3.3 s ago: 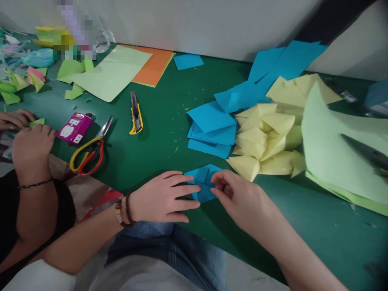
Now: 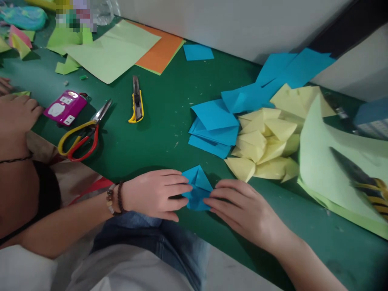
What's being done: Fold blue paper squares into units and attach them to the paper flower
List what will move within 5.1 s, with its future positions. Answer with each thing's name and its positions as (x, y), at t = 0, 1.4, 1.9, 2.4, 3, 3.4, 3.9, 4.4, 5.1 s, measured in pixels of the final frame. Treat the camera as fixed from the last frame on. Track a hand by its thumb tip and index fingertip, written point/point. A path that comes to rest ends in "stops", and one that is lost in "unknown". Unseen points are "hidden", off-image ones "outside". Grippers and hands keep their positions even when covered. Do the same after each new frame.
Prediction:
left hand: (181, 222)/(185, 201) (179, 222)/(191, 204) (178, 222)/(190, 204) (179, 223)/(189, 205) (179, 223)/(189, 205) (179, 222)/(187, 205) (178, 222)/(188, 205) (180, 222)/(193, 199) (179, 224)/(192, 201)
right hand: (213, 203)/(206, 202) (204, 187)/(204, 184) (204, 185)/(203, 184) (205, 185)/(204, 184) (218, 210)/(213, 203) (208, 223)/(207, 218) (229, 215)/(233, 214) (204, 199)/(207, 210) (192, 212)/(195, 223)

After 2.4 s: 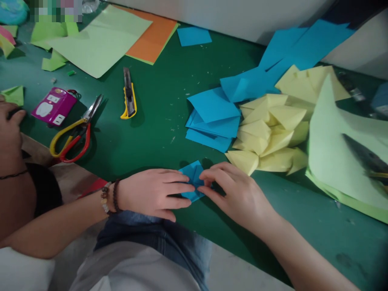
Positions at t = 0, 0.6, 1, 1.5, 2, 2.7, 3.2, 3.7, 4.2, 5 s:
folded blue paper square: (193, 181) (195, 181) (196, 181) (195, 182) (196, 182) (195, 182) (195, 182) (193, 182) (192, 178) (193, 169)
left hand: (178, 221)/(188, 202) (178, 221)/(187, 203) (177, 220)/(186, 203) (176, 221)/(186, 202) (178, 220)/(192, 195) (177, 222)/(190, 198) (176, 221)/(187, 204) (176, 220)/(186, 203) (177, 223)/(192, 203) (190, 174)/(196, 141)
right hand: (204, 182)/(202, 180) (217, 208)/(212, 201) (207, 221)/(206, 215) (229, 212)/(234, 210) (203, 196)/(207, 206) (190, 210)/(194, 220) (210, 192)/(216, 204) (209, 186)/(213, 196) (203, 173)/(203, 173) (206, 164)/(204, 161)

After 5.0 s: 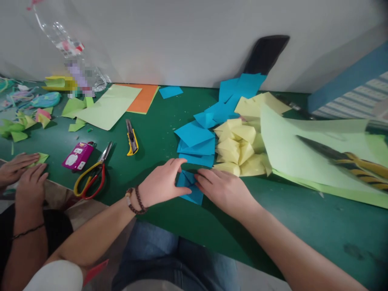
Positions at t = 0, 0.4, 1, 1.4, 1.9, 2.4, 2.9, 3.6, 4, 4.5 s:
folded blue paper square: (190, 186) (208, 167) (209, 157) (206, 156) (213, 160) (214, 157) (212, 157) (209, 160) (206, 161) (206, 158)
left hand: (189, 191)/(187, 163) (210, 168)/(209, 151) (213, 152)/(212, 153) (199, 157)/(197, 153) (204, 165)/(212, 156) (201, 152)/(206, 150) (203, 146)/(204, 156) (201, 149)/(202, 157) (198, 148)/(205, 153) (204, 149)/(211, 146)
right hand: (199, 180)/(198, 178) (226, 161)/(223, 162) (203, 173)/(222, 140) (213, 163)/(225, 139) (220, 161)/(226, 152) (226, 160)/(229, 144) (221, 163)/(223, 150) (221, 165)/(217, 152) (217, 168)/(202, 158) (222, 165)/(219, 155)

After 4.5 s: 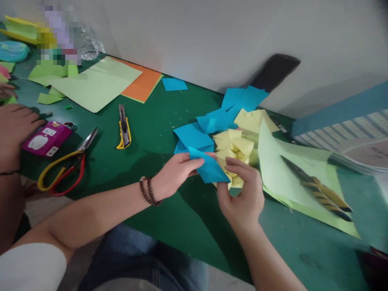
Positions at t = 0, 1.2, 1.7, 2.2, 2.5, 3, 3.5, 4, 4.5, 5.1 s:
folded blue paper square: (209, 167) (206, 175) (213, 176) (215, 181) (212, 182) (211, 186) (217, 181) (209, 175) (218, 176) (218, 180)
left hand: (210, 158)/(217, 155) (211, 165)/(212, 167) (213, 164)/(213, 167) (210, 176)/(211, 171) (209, 173)/(211, 176) (206, 174)/(208, 178) (209, 173)/(217, 163) (204, 165)/(209, 151) (214, 178)/(222, 152) (218, 187)/(222, 169)
right hand: (222, 176)/(225, 167) (217, 178)/(215, 172) (230, 176)/(222, 172) (229, 178)/(223, 177) (226, 180)/(219, 179) (213, 180)/(211, 177) (225, 177)/(219, 171) (220, 178)/(215, 173) (224, 177)/(218, 169) (218, 180)/(219, 167)

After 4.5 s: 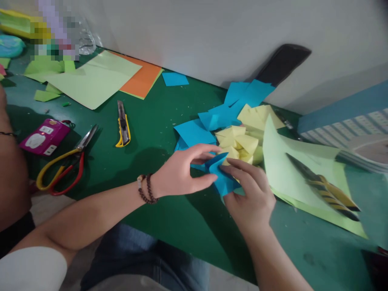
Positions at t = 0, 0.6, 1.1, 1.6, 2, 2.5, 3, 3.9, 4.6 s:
folded blue paper square: (220, 175) (220, 179) (221, 181) (218, 185) (214, 184) (215, 175) (210, 176) (206, 178) (207, 170)
left hand: (216, 177)/(225, 150) (220, 186)/(224, 168) (218, 180)/(224, 170) (212, 177)/(214, 172) (206, 177)/(209, 173) (204, 168)/(204, 161) (218, 171)/(211, 167) (204, 172)/(210, 169) (201, 167)/(202, 168)
right hand: (226, 175)/(221, 167) (220, 178)/(222, 166) (217, 176)/(216, 168) (214, 176)/(215, 173) (217, 176)/(217, 171) (240, 175)/(233, 160) (218, 187)/(225, 168) (212, 184)/(217, 170) (213, 177)/(219, 161)

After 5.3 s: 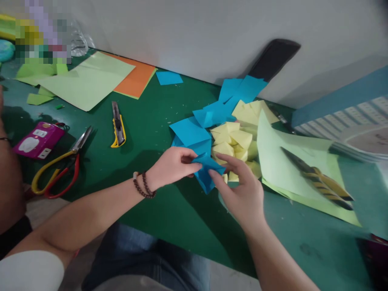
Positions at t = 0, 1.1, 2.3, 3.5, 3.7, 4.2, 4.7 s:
folded blue paper square: (207, 171) (207, 184) (198, 178) (205, 176) (204, 177) (202, 178) (205, 175)
left hand: (203, 167)/(199, 168) (196, 174)/(207, 169) (195, 172)/(204, 168) (204, 172)/(211, 169) (202, 173)/(207, 170) (199, 177)/(205, 173) (204, 181)/(209, 166)
right hand: (212, 170)/(215, 156) (216, 176)/(209, 175) (208, 172)/(207, 173) (216, 169)/(220, 172) (214, 170)/(217, 166) (208, 178)/(205, 174) (210, 170)/(208, 166)

